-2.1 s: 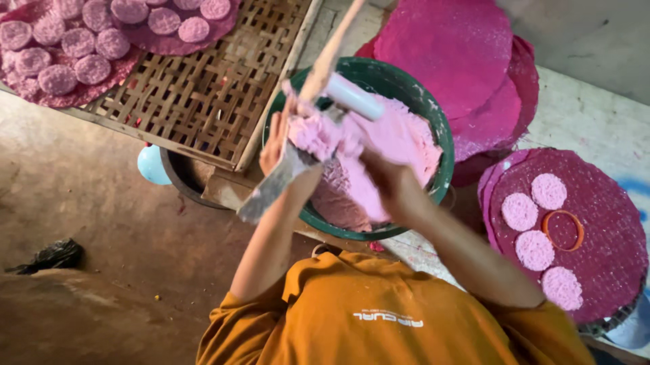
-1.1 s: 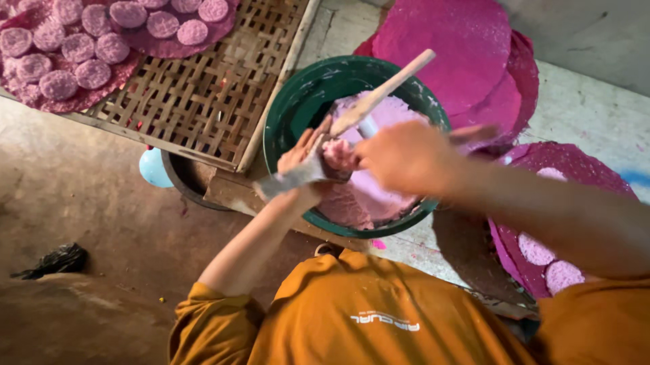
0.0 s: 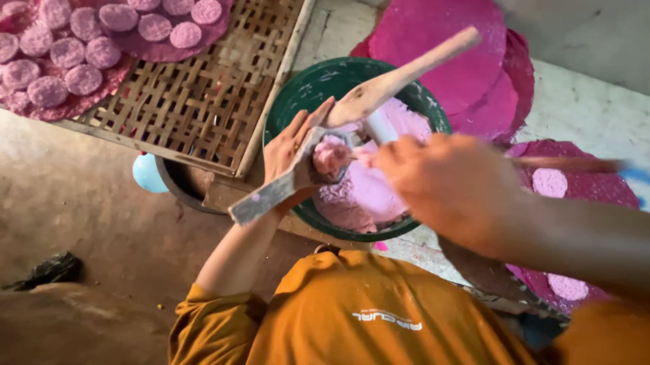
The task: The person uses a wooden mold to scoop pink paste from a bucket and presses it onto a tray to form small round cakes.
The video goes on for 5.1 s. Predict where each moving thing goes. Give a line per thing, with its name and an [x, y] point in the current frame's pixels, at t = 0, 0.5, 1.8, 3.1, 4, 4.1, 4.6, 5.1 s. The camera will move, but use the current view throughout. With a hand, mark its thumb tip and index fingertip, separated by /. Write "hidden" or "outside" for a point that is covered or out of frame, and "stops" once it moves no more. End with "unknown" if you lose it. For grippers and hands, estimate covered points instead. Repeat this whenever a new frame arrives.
wooden lever press mold with brass nozzle: [327, 154] [279, 134] [462, 194] outside outside outside [624, 199] [626, 182]
thin wooden scooping stick: [498, 162] [396, 140] [357, 193] stops
orange plastic ring: [566, 223] [566, 223] [566, 223] [581, 218] outside stops
left hand: [336, 156]/[324, 101] [306, 126]/[274, 92] [420, 236]/[437, 217] [557, 223]/[569, 212] [632, 138]/outside [612, 134]/[637, 128] [562, 127]/[582, 132] [581, 109]/[600, 116]
right hand: [405, 178]/[399, 164] [422, 169]/[413, 150] [479, 185]/[457, 141] outside outside outside outside/[620, 234] outside/[648, 248]

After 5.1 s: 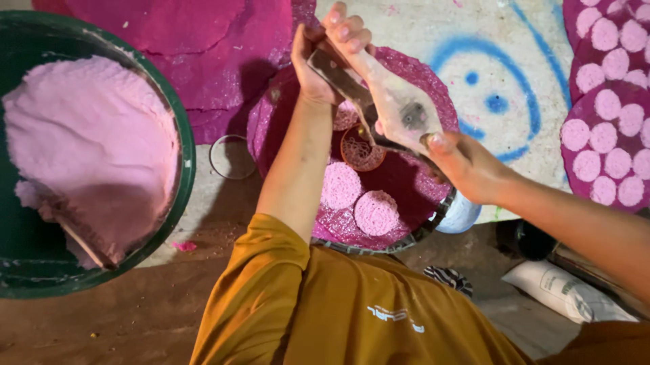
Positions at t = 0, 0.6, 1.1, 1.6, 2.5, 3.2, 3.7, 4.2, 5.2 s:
wooden lever press mold with brass nozzle: [386, 106] [386, 103] [418, 100] [547, 166] [551, 159] [529, 166] [407, 160] [367, 130] [384, 123]
orange plastic ring: [363, 148] [363, 148] [363, 148] [400, 140] [407, 184] [363, 162] [360, 157] stops
round tray with magenta mat and pink cakes: [353, 149] [353, 149] [353, 149] [353, 149] [374, 132] [374, 113] stops
left hand: [307, 23]/[331, 27] [304, 19]/[338, 24] [348, 44]/[370, 38] [389, 166]/[401, 92] [284, 132]/[271, 98] [347, 157]/[355, 143] [297, 75]/[365, 56] [241, 71]/[275, 84] [295, 67]/[315, 81]
right hand: [435, 140]/[434, 170] [436, 132]/[439, 160] [474, 154]/[425, 155] [564, 235]/[510, 176] [559, 229]/[507, 174] [546, 234]/[485, 187] [465, 179]/[409, 179] [410, 138]/[419, 171] [424, 134]/[437, 154]

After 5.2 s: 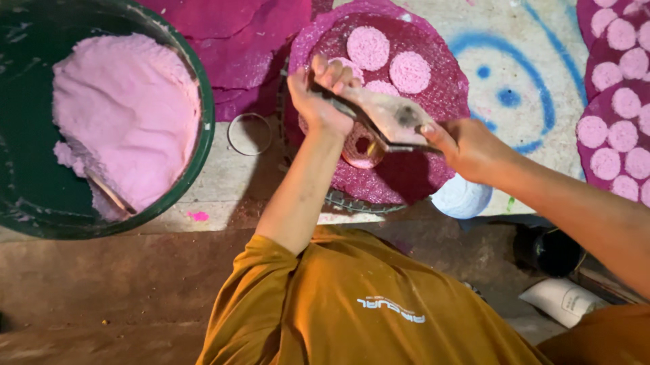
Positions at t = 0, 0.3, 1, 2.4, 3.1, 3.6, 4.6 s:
wooden lever press mold with brass nozzle: [384, 118] [376, 113] [471, 128] [367, 234] outside outside outside
thin wooden scooping stick: [110, 195] [110, 195] [110, 195] [110, 195] [110, 195] [110, 195] [116, 156]
orange plastic ring: [362, 147] [362, 147] [366, 154] [408, 182] [408, 182] [408, 182] hidden
left hand: [302, 65]/[319, 76] [294, 55]/[311, 67] [366, 186]/[359, 116] [368, 234]/[373, 202] outside outside outside
right hand: [422, 129]/[436, 150] [412, 125]/[422, 142] [499, 187]/[445, 179] [452, 287]/[468, 227] outside outside [65, 189]/[57, 187]

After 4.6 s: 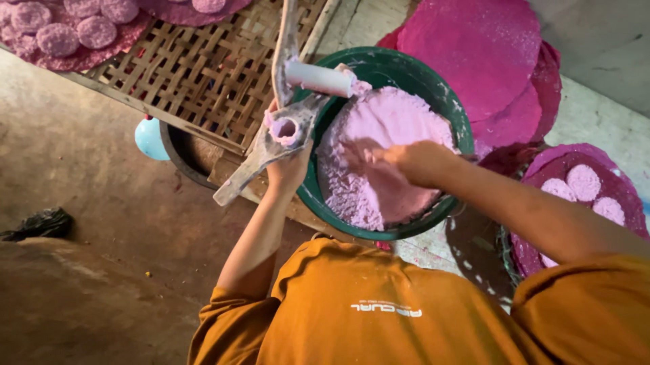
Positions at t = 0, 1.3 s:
wooden lever press mold with brass nozzle: [286, 124] [357, 143]
thin wooden scooping stick: [411, 156] [471, 166]
left hand: [310, 130]/[287, 100] [372, 153]/[364, 109]
right hand: [390, 166]/[375, 162] [401, 173]/[397, 159]

